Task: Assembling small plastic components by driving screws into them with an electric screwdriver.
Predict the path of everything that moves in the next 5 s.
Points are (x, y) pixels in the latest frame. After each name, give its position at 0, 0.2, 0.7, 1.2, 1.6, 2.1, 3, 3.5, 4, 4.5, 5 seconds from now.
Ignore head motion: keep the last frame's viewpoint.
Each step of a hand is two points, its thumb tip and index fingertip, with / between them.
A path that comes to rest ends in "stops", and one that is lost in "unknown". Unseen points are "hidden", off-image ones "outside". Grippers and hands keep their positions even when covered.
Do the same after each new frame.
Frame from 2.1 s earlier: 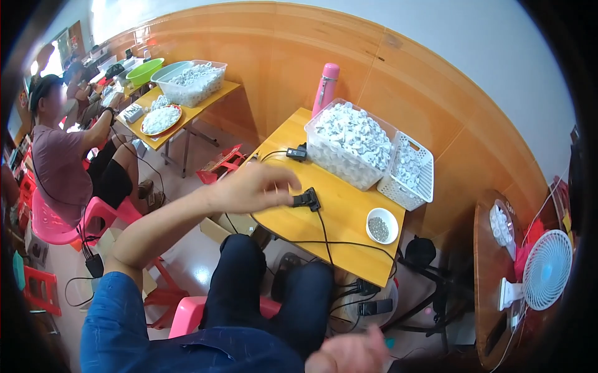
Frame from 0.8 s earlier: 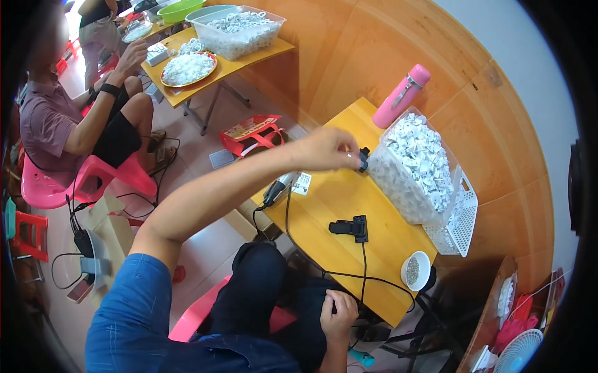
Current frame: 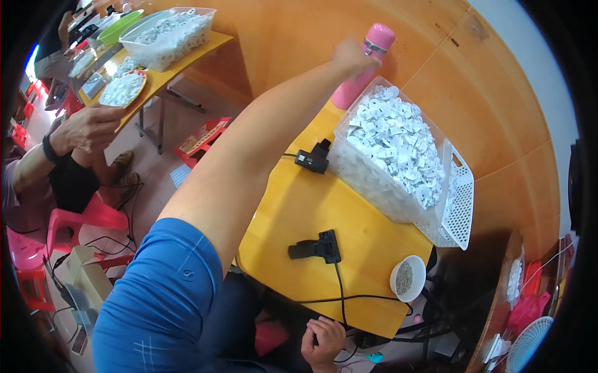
pink thermos bottle: (363, 67) (361, 65) (297, 46) (123, 106) (107, 153) (101, 160) (189, 220) stops
black wired camera with strap: (318, 248) (318, 248) (318, 248) (318, 248) (318, 248) (318, 248) (319, 243) (336, 272) (293, 290) (280, 311) (287, 320)
left hand: (380, 66)/(355, 48) (375, 68)/(357, 54) (311, 54)/(296, 35) (138, 104)/(127, 88) (117, 142)/(107, 130) (110, 152)/(92, 151) (256, 242)/(254, 215) (321, 279)/(321, 252) (274, 294)/(281, 273) (254, 317)/(270, 302) (250, 313)/(263, 308)
right hand: (311, 327)/(312, 324) (312, 330)/(313, 326) (317, 326)/(316, 323) (317, 318)/(317, 314) (317, 316)/(319, 311) (318, 318)/(317, 314) (329, 253)/(342, 242) (341, 284)/(355, 278) (298, 321)/(324, 316) (282, 340)/(302, 312) (313, 337)/(309, 313)

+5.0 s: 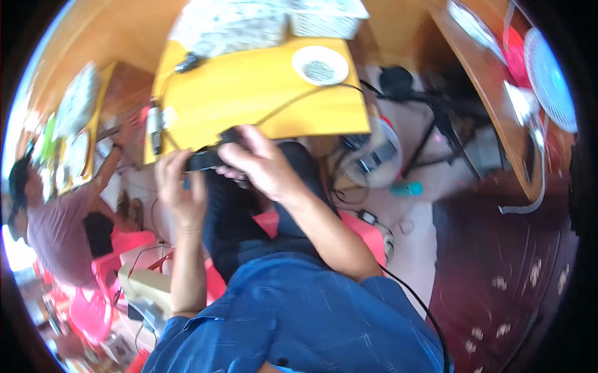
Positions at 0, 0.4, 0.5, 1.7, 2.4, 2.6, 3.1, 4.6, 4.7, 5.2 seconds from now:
black wired camera with strap: (217, 152) (236, 139) (235, 139) (252, 139) (260, 135) (266, 133) (267, 134) (263, 134) (261, 134) (255, 134)
left hand: (192, 168)/(185, 148) (232, 165)/(230, 150) (228, 164)/(228, 148) (253, 158)/(235, 134) (257, 164)/(230, 125) (265, 163)/(237, 124) (269, 161)/(247, 129) (274, 162)/(246, 128) (272, 161)/(243, 127) (260, 148)/(244, 133)
right hand: (228, 142)/(224, 133) (257, 126)/(242, 123) (259, 125)/(243, 121) (271, 121)/(249, 136) (272, 127)/(252, 133) (276, 130)/(255, 134) (276, 129)/(256, 135) (267, 124)/(259, 127) (266, 123)/(257, 126) (261, 127)/(271, 131)

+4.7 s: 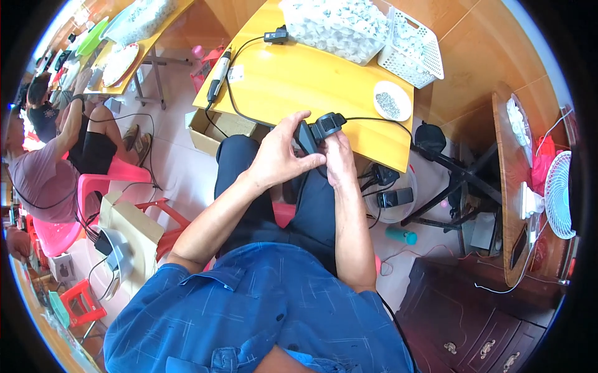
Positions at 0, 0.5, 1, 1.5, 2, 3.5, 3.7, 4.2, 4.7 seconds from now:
black wired camera with strap: (318, 131) (313, 129) (334, 135) (352, 202) (350, 198) hidden hidden hidden hidden
black wired camera with strap: (277, 35) (277, 35) (277, 35) (277, 35) (277, 35) (311, 50) (313, 77) (311, 98) (292, 104)
left hand: (321, 159)/(306, 118) (315, 143)/(305, 123) (323, 151)/(319, 132) (344, 207)/(346, 182) (339, 207)/(345, 183) (293, 60)/(302, 51) (286, 76)/(310, 75) (285, 96)/(307, 101) (290, 109)/(295, 118)
right hand: (325, 124)/(314, 122) (322, 125)/(326, 133) (344, 129)/(335, 111) (364, 108)/(374, 92) (339, 104)/(340, 102) (341, 107)/(337, 97) (353, 100)/(357, 86) (328, 111)/(327, 100) (304, 119)/(312, 102)

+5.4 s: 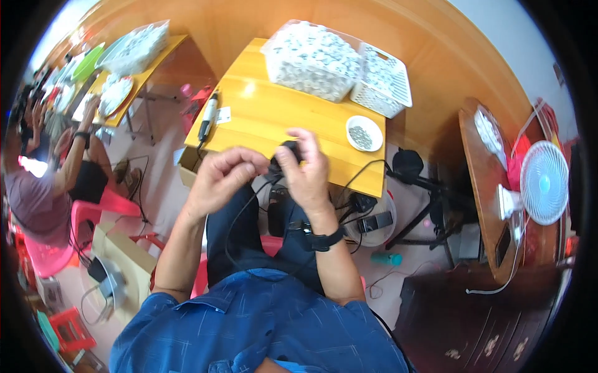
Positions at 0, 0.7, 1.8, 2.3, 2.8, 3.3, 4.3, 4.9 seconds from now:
black wired camera with strap: (285, 159) (236, 165) (194, 168) (204, 190) (227, 182) (224, 188) (236, 182) hidden
left hand: (249, 162)/(260, 160) (238, 172)/(233, 148) (194, 117)/(177, 90) (204, 104)/(212, 99) (222, 120)/(222, 112) (235, 126)/(241, 122) (259, 113)/(264, 107) (323, 213)/(316, 188)
right hand: (283, 148)/(293, 135) (232, 181)/(243, 151) (201, 181)/(217, 157) (238, 181)/(227, 173) (238, 189)/(237, 181) (230, 197)/(238, 185) (238, 187)/(237, 172) (343, 103)/(334, 99)

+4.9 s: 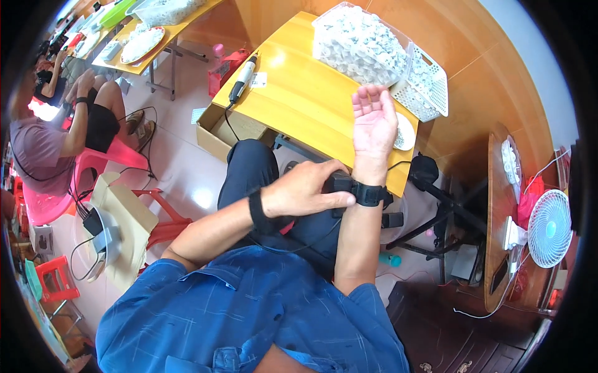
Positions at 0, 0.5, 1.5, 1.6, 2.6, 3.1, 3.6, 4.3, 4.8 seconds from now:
electric screwdriver: (243, 80) (243, 80) (243, 80) (228, 78) (265, 84) (240, 75) (268, 82) (273, 89) (270, 87)
left hand: (348, 200)/(343, 172) (362, 196)/(354, 190) (270, 87)/(262, 67) (224, 79)/(216, 69) (272, 88)/(271, 81) (237, 84)/(238, 67) (266, 104)/(268, 80) stops
right hand: (386, 93)/(377, 87) (382, 92)/(377, 86) (271, 153)/(271, 134) (277, 147)/(276, 131) (315, 127)/(311, 122) (328, 134)/(328, 128) (368, 63)/(372, 58) (358, 59)/(361, 54) (368, 60)/(372, 50)

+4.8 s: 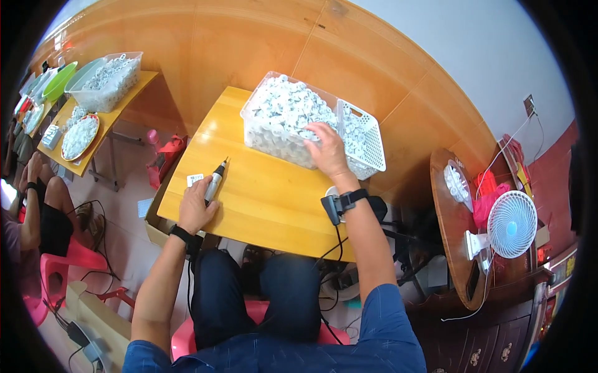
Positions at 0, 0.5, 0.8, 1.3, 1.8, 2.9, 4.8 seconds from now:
left hand: (214, 203)/(210, 177) (210, 204)/(206, 178) (214, 201)/(210, 175) (213, 201)/(209, 176) (211, 201)/(206, 176) (216, 203)/(211, 177) (305, 93)/(302, 93)
right hand: (307, 141)/(309, 130) (378, 157)/(382, 160) (376, 161)/(372, 163) (376, 168)/(372, 167) (369, 165)/(365, 167) (281, 120)/(307, 100) (310, 96)/(313, 98)

